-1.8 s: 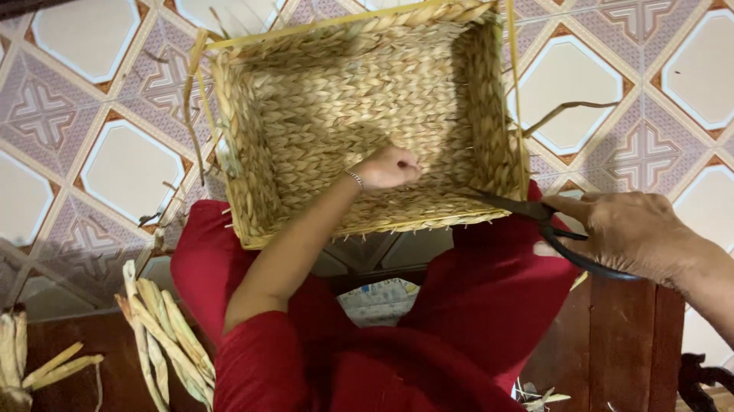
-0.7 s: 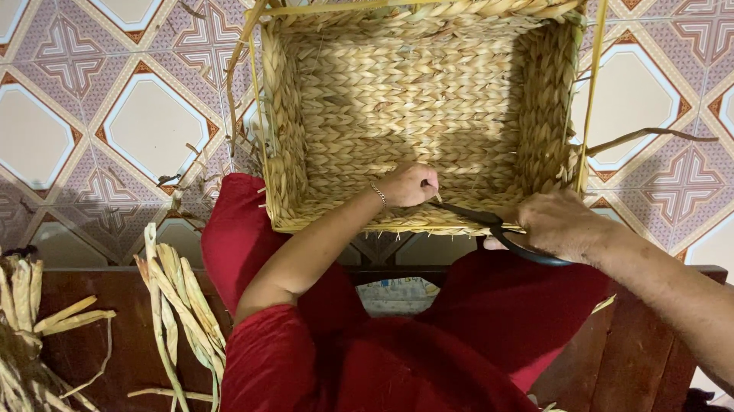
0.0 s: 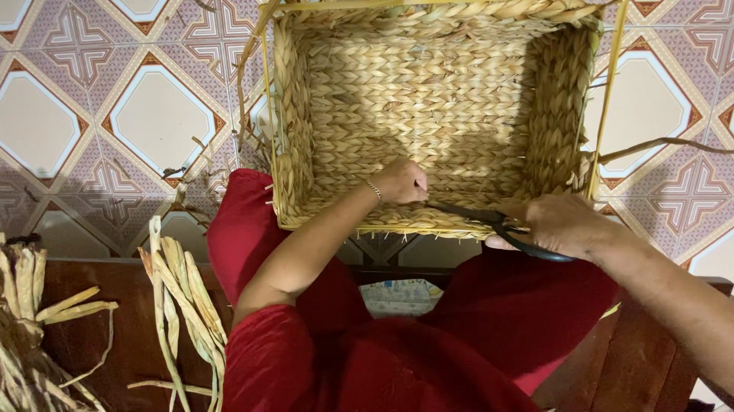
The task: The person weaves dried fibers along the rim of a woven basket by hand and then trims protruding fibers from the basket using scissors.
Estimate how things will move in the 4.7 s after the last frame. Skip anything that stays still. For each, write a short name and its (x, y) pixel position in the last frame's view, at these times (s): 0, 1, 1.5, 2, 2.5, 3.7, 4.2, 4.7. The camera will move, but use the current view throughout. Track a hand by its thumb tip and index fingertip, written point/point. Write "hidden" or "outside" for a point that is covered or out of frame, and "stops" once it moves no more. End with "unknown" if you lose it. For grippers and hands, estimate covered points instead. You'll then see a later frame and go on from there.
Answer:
large black scissors: (500, 224) (482, 220) (471, 222) (498, 230) (477, 235) (453, 227) (463, 229) (468, 222)
left hand: (427, 198)/(422, 199) (417, 191)/(416, 193) (407, 164)/(410, 169) (394, 221)/(389, 220) (391, 205)/(384, 207) (344, 202)/(342, 201) (359, 239)/(352, 205) (347, 222)/(350, 207)
right hand: (497, 239)/(496, 206) (479, 232)/(476, 199) (464, 235)/(469, 211) (505, 253)/(507, 216) (475, 269)/(466, 220) (455, 261)/(448, 204) (463, 258)/(459, 210) (468, 250)/(467, 202)

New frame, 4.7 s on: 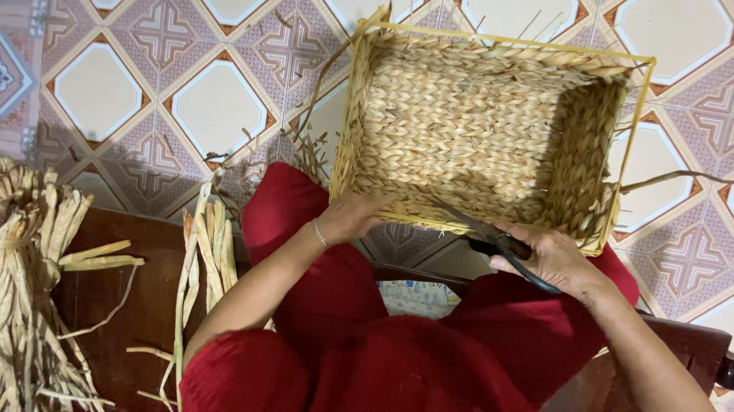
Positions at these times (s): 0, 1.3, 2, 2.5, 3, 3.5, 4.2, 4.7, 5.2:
rectangular woven basket: (482, 135) (466, 157) (460, 161) (454, 165) (455, 167) (459, 167) (455, 168) (457, 160) (463, 161)
large black scissors: (498, 240) (581, 93) (580, 85) (583, 80) (566, 79) (558, 86) (559, 89) (592, 78) (587, 70)
left hand: (381, 223)/(387, 209) (497, 85)/(493, 89) (488, 102)/(487, 102) (509, 90)/(506, 92) (502, 95)/(501, 100) (503, 96)/(501, 101) (494, 110)/(490, 105) (496, 77)/(496, 82) (502, 78)/(504, 82)
right hand: (495, 265)/(499, 223) (572, 89)/(581, 102) (564, 96)/(583, 92) (569, 89)/(583, 86) (549, 89)/(578, 100) (537, 95)/(563, 100) (542, 100)/(572, 103) (584, 83)/(594, 89) (571, 70)/(584, 88)

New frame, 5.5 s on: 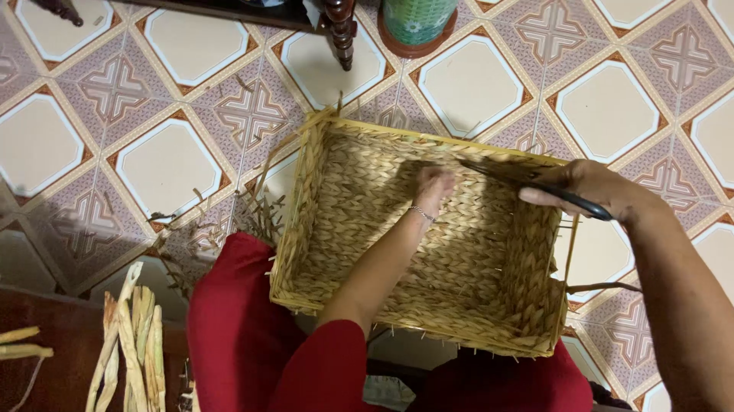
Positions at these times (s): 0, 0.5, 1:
large black scissors: (530, 185) (463, 177) (422, 160)
left hand: (452, 166)/(446, 166) (363, 148)/(371, 152) (366, 150)/(373, 151)
right hand: (522, 199)/(534, 187) (456, 186)/(465, 175) (406, 171)/(425, 171)

